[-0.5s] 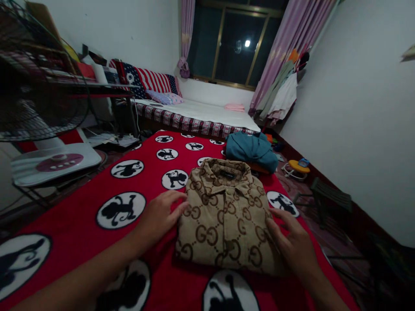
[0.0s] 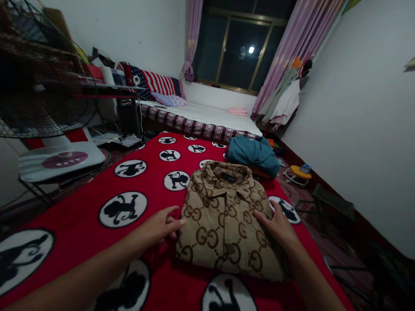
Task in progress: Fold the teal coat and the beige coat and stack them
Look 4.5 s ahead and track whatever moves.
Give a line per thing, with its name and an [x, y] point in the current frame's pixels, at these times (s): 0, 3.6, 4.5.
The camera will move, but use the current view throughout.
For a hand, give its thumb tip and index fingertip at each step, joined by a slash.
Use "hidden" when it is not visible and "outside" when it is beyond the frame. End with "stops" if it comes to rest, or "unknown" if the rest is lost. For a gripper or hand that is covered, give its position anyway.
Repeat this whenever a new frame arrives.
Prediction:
beige patterned coat: [228, 219] [250, 144] [246, 140]
left hand: [188, 221]/[181, 210] [213, 199]/[217, 204] [213, 199]/[217, 203]
right hand: [255, 209]/[268, 200] [263, 144]/[262, 144] unknown

